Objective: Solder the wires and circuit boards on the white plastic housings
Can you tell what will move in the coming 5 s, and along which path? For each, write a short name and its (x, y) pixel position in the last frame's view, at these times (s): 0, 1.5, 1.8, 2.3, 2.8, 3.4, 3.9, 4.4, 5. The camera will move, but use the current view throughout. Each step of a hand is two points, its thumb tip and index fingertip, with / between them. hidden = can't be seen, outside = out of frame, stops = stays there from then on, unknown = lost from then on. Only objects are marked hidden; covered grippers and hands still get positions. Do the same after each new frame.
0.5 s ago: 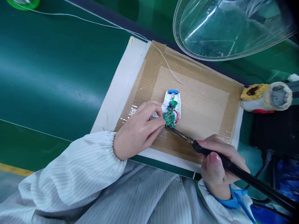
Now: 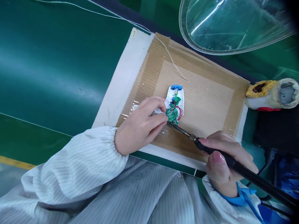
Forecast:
black soldering iron: hidden (236, 160) (237, 147) (251, 154) (233, 161) (229, 159) stops
thin silver solder wire: (119, 19) (119, 19) (119, 19) (108, 7) (102, 35) (105, 38) (106, 40) stops
white plastic housing with circuit board: (174, 106) (175, 107) (173, 107) (164, 109) (172, 107) stops
left hand: (163, 119)/(166, 126) (165, 117)/(163, 122) (166, 120)/(163, 124) (184, 75)/(182, 80) (161, 119)/(161, 123) (161, 119)/(163, 124) (163, 119)/(163, 123) stops

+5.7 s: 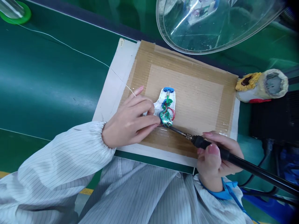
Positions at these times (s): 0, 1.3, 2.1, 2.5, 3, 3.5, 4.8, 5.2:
black soldering iron: (219, 151) (217, 149) (226, 153) (222, 152) (217, 148) (216, 147) (230, 152) (238, 142)
thin silver solder wire: (91, 57) (93, 56) (103, 41) stops
right hand: (204, 143)/(202, 134) (204, 143)/(199, 137) (224, 149)/(217, 139) (214, 145)/(206, 140) (205, 141)/(198, 137) (204, 141)/(198, 135) (242, 158)/(237, 143) (242, 155)/(250, 136)

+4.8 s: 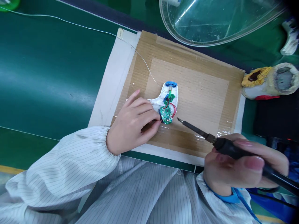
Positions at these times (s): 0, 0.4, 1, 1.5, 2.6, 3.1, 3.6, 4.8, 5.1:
black soldering iron: (236, 152) (245, 142) (230, 134) (212, 133) hidden hidden (200, 110) (212, 119) (247, 142)
white plastic housing with circuit board: (166, 103) (165, 103) (173, 109) (183, 119) hidden hidden (165, 105) (174, 108) (174, 109)
white plastic housing with circuit board: hidden (220, 6) (220, 6) (220, 6) (220, 6) (248, 11) outside (76, 40) (76, 40)
left hand: (158, 119)/(157, 123) (158, 119)/(158, 123) (159, 131)/(163, 128) (189, 104)/(188, 108) (146, 49)/(152, 55) (238, 20)/(249, 8) outside (174, 104)/(172, 111) (174, 104)/(173, 110)
right hand: (249, 159)/(244, 144) (248, 156)/(260, 136) (189, 133)/(223, 114) (182, 131)/(205, 113) unknown

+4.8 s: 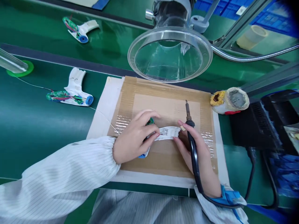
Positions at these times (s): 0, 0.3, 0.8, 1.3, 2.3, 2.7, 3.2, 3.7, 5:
black soldering iron: (192, 140) (218, 161) (210, 159) (212, 159) (204, 151) (209, 157) (200, 148) (212, 158) (213, 153)
right hand: (177, 137)/(178, 126) (217, 161)/(203, 149) (199, 151)/(190, 145) (215, 160)/(201, 147) (188, 142)/(188, 130) (199, 148)/(190, 143) (186, 140)/(185, 128) (203, 151)/(191, 144) (204, 148)/(195, 135)

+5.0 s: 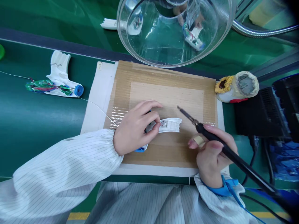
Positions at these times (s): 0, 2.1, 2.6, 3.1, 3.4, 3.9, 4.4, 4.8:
black soldering iron: (219, 144) hidden (204, 131) (216, 143) (192, 136) (191, 131) stops
thin silver solder wire: (83, 98) (83, 98) (83, 98) (83, 98) (83, 98) (83, 98) (83, 98) (73, 90)
white plastic housing with circuit board: (159, 126) outside stops
white plastic housing with circuit board: hidden outside (95, 55) (157, 127) (154, 130) (151, 126) (150, 129) (152, 130)
left hand: (157, 121)/(158, 127) outside unknown

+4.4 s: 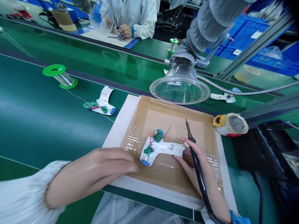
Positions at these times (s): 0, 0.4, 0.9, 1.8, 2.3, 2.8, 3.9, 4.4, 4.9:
black soldering iron: (195, 159) (195, 157) (216, 176) (213, 178) (211, 172) (208, 175) (193, 163) (211, 174) (212, 165)
thin silver solder wire: (84, 100) (117, 109) (121, 112) stops
white plastic housing with circuit board: (159, 147) (162, 147) (162, 146) (161, 146) (161, 146) (160, 145) (165, 144) stops
left hand: (129, 163)/(137, 171) (168, 141)/(173, 144) (162, 142)/(165, 146) (163, 141)/(165, 144) (164, 140)/(166, 144) (161, 125)/(163, 129) (165, 138)/(165, 142) stops
right hand: (177, 154)/(182, 139) (179, 150)/(183, 138) (212, 171)/(199, 162) (204, 172)/(193, 165) (199, 162)/(190, 157) (196, 165)/(190, 159) (179, 152)/(178, 141) (198, 166)/(191, 161) (199, 157)/(198, 146)

